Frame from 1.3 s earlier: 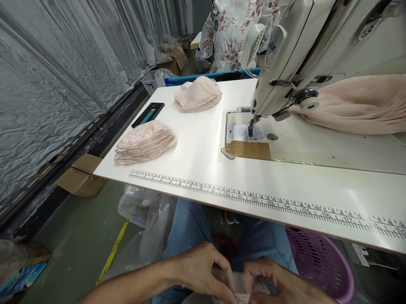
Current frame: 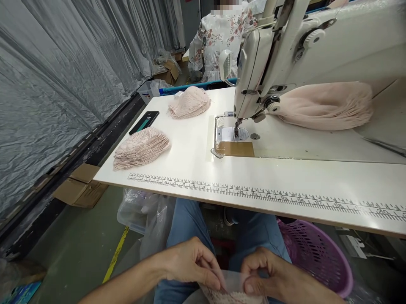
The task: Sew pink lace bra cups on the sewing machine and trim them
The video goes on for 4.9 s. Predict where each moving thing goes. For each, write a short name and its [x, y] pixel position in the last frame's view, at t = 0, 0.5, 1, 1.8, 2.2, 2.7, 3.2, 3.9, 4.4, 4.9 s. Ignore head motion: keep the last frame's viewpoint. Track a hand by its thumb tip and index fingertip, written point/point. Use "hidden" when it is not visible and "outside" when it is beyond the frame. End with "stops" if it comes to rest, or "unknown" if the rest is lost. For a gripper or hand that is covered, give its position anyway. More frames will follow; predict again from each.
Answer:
sewn pink lace bra cup: [233, 290] [236, 287] [231, 284] [229, 281] [238, 286] [236, 285] [237, 284] [233, 286] [230, 278] [154, 189]
left hand: [228, 291]/[227, 286] [225, 291]/[228, 287] [217, 283]/[227, 284] [213, 285]/[226, 282] [226, 297]/[236, 292] [221, 296]/[232, 293] [233, 288]/[235, 283] [229, 285]/[226, 282] [218, 282]/[219, 277] [111, 176]/[153, 181]
right hand: [241, 295]/[243, 299] [242, 285]/[247, 297] [246, 279]/[250, 292] [241, 278]/[247, 291] [238, 286]/[247, 295] [236, 285]/[243, 299] [238, 286]/[243, 296] [244, 293]/[243, 293] [249, 293]/[246, 284] unknown

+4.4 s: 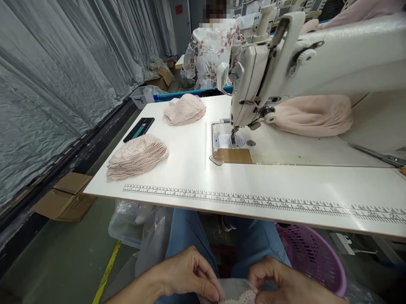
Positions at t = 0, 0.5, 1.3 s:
sewn pink lace bra cup: [236, 294] [157, 207] [188, 107]
left hand: [225, 301]/[225, 294] [108, 194]/[155, 197] [176, 101]/[175, 101]

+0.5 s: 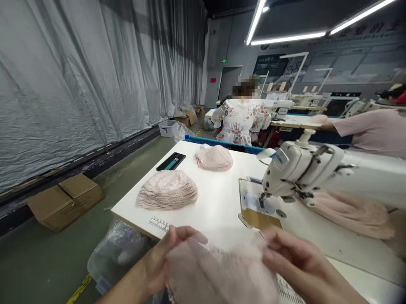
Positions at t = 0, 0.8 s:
sewn pink lace bra cup: [221, 274] [217, 157]
left hand: [177, 242]/[208, 257] [209, 150]/[207, 149]

